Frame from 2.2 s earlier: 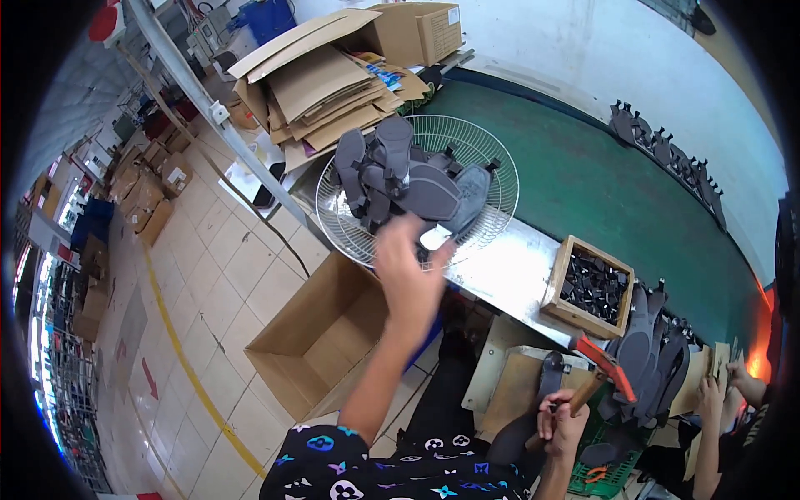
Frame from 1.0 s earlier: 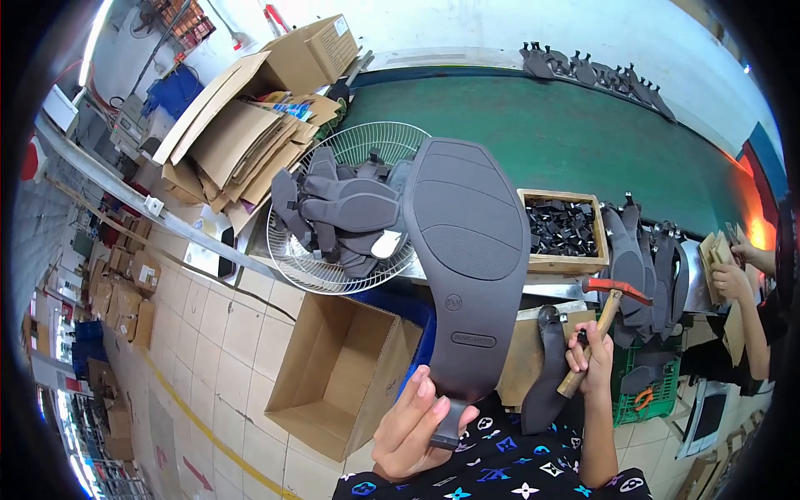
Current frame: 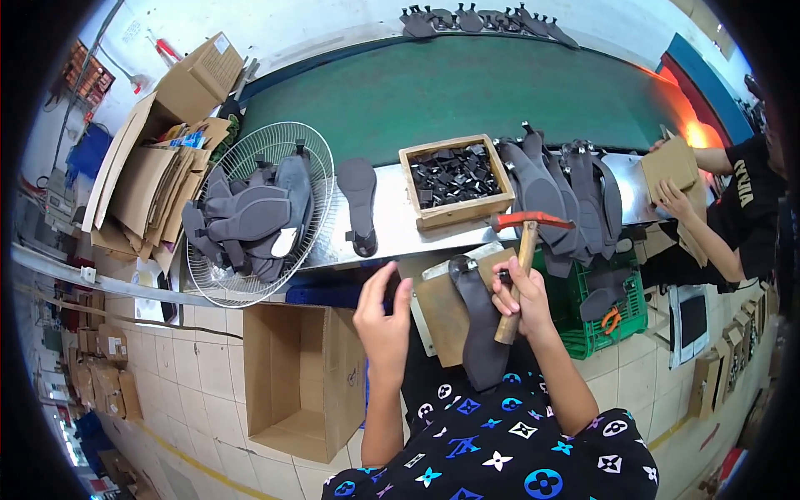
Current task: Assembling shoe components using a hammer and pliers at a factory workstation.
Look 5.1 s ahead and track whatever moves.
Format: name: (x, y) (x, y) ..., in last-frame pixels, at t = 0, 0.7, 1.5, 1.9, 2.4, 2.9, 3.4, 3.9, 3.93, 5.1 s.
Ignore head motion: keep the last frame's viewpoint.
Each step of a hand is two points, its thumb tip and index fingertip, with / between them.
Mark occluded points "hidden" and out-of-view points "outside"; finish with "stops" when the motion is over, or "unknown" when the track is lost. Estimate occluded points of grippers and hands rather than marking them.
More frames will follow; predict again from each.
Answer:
red-headed hammer with wooden handle: (528, 246) (584, 275) (537, 241) (498, 240) (477, 278) (521, 278) (516, 299) (553, 295) (566, 302) (515, 279)
dark gray heeled shoe sole: (482, 322) (482, 322) (478, 327) (487, 331) (490, 336) (490, 339) (490, 340) (490, 336) (489, 337) (485, 344)
small black heel tip: (505, 276) (535, 322) (504, 275) (480, 273) (480, 279) (480, 285) (477, 286) (480, 281) (477, 282) (474, 294)
left hand: (408, 281)/(393, 268) (527, 331)/(529, 320) (478, 276)/(465, 254) (481, 288)/(473, 270) (477, 294)/(471, 278) (480, 296)/(479, 279) (476, 297)/(476, 279) (493, 313)/(458, 254) (490, 312)/(461, 257) (482, 301)/(478, 284)
right hand: (516, 257)/(497, 269) (566, 312)/(534, 298) (511, 285)/(508, 274) (491, 277)/(485, 270) (494, 294)/(490, 276) (526, 325)/(531, 284) (527, 345)/(530, 300) (552, 338)/(560, 305) (560, 346)/(569, 311) (505, 313)/(508, 292)

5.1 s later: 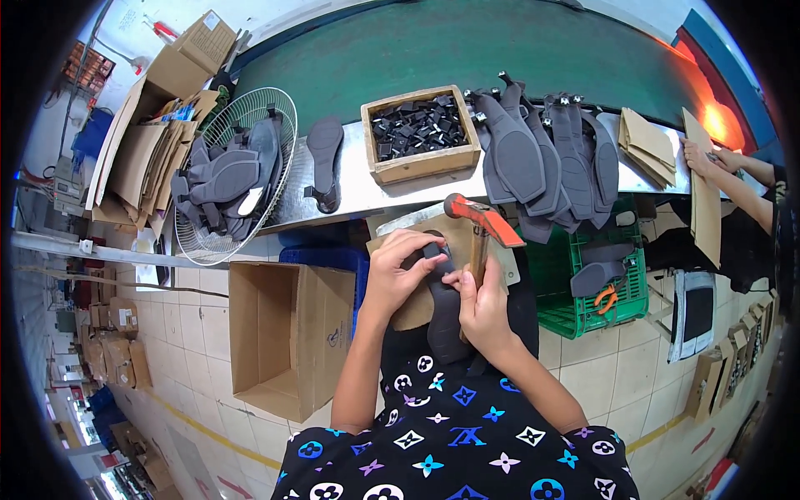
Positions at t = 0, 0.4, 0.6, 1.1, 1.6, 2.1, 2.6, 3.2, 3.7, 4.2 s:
red-headed hammer with wooden handle: (480, 237) (484, 237) (486, 235) (489, 278) (474, 255) (530, 245) (447, 282) (460, 285) stops
dark gray heeled shoe sole: (446, 307) (446, 307) (445, 307) (452, 304) (450, 300) (452, 313) (448, 433) (452, 491) outside (451, 498)
small black heel tip: (432, 251) (434, 252) (434, 249) (436, 241) (441, 274) (447, 318) (453, 373) (510, 460) (509, 476) (509, 470)
left hand: (441, 260)/(437, 240) (443, 259)/(437, 243) (443, 260)/(438, 239) (446, 273)/(406, 212) (447, 272)/(409, 214) (446, 270)/(442, 241) (454, 401)/(453, 406) (491, 473)/(506, 479) (483, 483)/(473, 477) (487, 481)/(476, 480)
right hand: (466, 275)/(473, 252) (467, 275)/(479, 245) (470, 274)/(479, 245) (486, 325)/(494, 296) (481, 315)/(489, 277) (525, 302)/(529, 260) (475, 328)/(459, 293) (512, 466)/(501, 446) (507, 484)/(510, 452) (506, 477)/(507, 449)

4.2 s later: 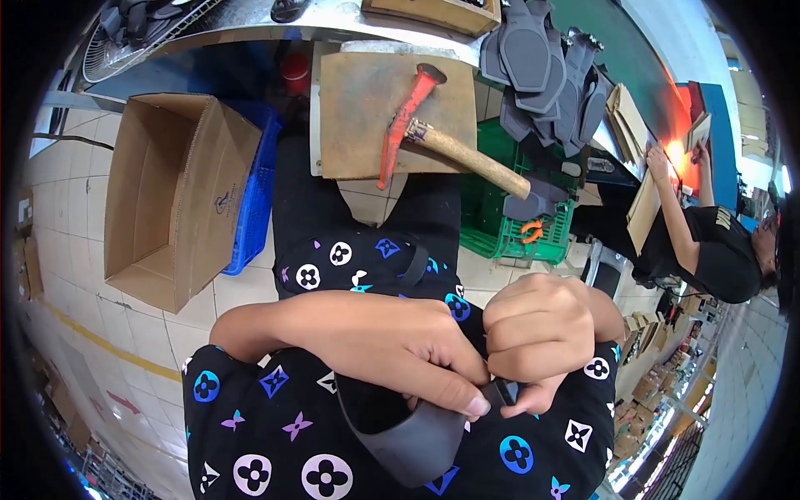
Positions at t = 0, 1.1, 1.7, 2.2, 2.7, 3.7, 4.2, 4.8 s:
dark gray heeled shoe sole: (419, 437) (445, 350) (415, 334) (458, 331) (462, 302) (433, 321) (406, 315) (423, 338)
orange-handled pliers: (532, 230) (532, 230) (532, 230) (531, 219) (533, 211) (544, 162) (503, 225) (505, 233)
small black heel tip: (501, 392) (454, 244) (431, 232) (467, 237) hidden hidden (395, 207) (423, 232)
left hand: (483, 409)/(442, 407) (447, 282)/(448, 303) (430, 264)/(446, 282) (472, 267)/(473, 281) (462, 221)/(461, 250) (419, 234)/(425, 257) (396, 234)/(413, 247) (422, 262)/(431, 273)
right hand: (495, 403)/(494, 361) (564, 171)/(556, 146) (548, 209)/(556, 215) (520, 210)/(525, 225) (525, 166)/(520, 167) (562, 210)/(540, 194) (560, 281)/(547, 264) (563, 284)/(545, 264)

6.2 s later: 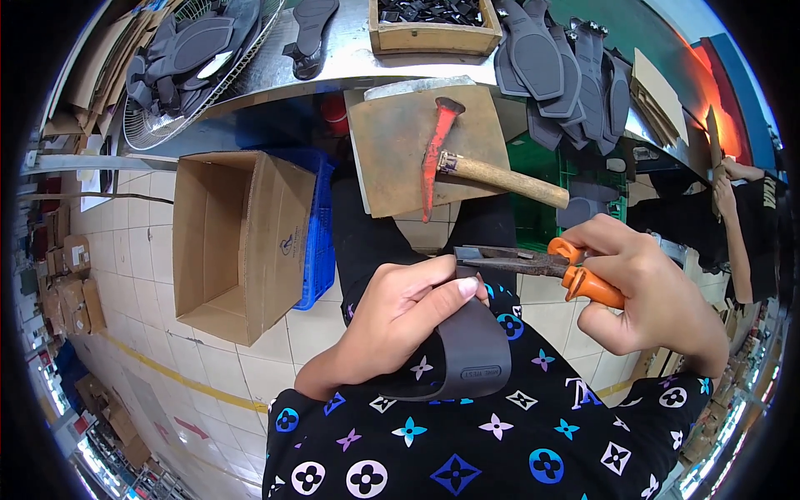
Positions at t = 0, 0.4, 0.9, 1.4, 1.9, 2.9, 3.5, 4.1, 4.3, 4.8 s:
red-headed hammer with wooden handle: (464, 167) (464, 167) (464, 167) (489, 172) (487, 111) (531, 129) (553, 116) (632, 141) (545, 109) (444, 153)
dark gray heeled shoe sole: (471, 350) (464, 324) (408, 275) (409, 217) (435, 198) (456, 178) (458, 175) (457, 183) (489, 259) (490, 398)
orange-handled pliers: (552, 265) (572, 269) (603, 230) stops
small black heel tip: (468, 254) (444, 243) (376, 174) (363, 129) (389, 126) (434, 104) (441, 96) (442, 106) (501, 188) (493, 297)
worn brown square pad: (428, 149) (428, 149) (428, 149) (428, 149) (424, 124) (434, 135) (427, 128) stops
left hand: (467, 281)/(470, 296) (449, 269)/(451, 269) (389, 194)/(403, 188) (380, 138)/(389, 119) (405, 130)/(406, 112) (435, 135)/(418, 89) (441, 141)/(427, 93) (442, 139)/(428, 108) (489, 213)/(478, 204) (496, 332)/(468, 339)
right hand: (600, 316)/(589, 283) (603, 308)/(595, 285) (594, 230)/(601, 230) (513, 209)/(517, 168) (492, 171)/(511, 127) (532, 188)/(535, 164) (516, 188)/(526, 179) (573, 187)/(572, 183) (537, 145)/(545, 126) (506, 244)/(475, 201)

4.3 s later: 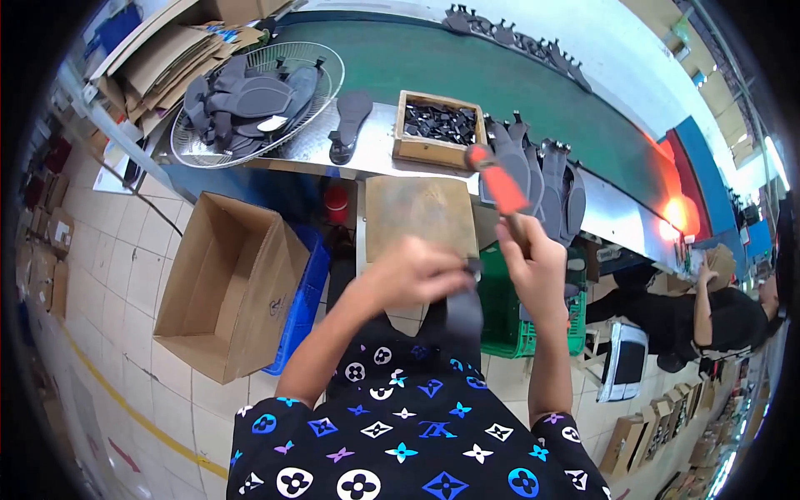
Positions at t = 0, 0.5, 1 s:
red-headed hammer with wooden handle: (508, 206) (436, 234) (436, 234)
dark gray heeled shoe sole: (461, 319) (466, 402) (470, 419)
small black heel tip: (472, 265) (465, 330) (495, 351)
left hand: (463, 283)/(454, 277) (469, 351)/(447, 361) (492, 380)/(486, 380)
right hand: (501, 233)/(508, 219) (475, 294)/(454, 269) (518, 359)/(486, 333)

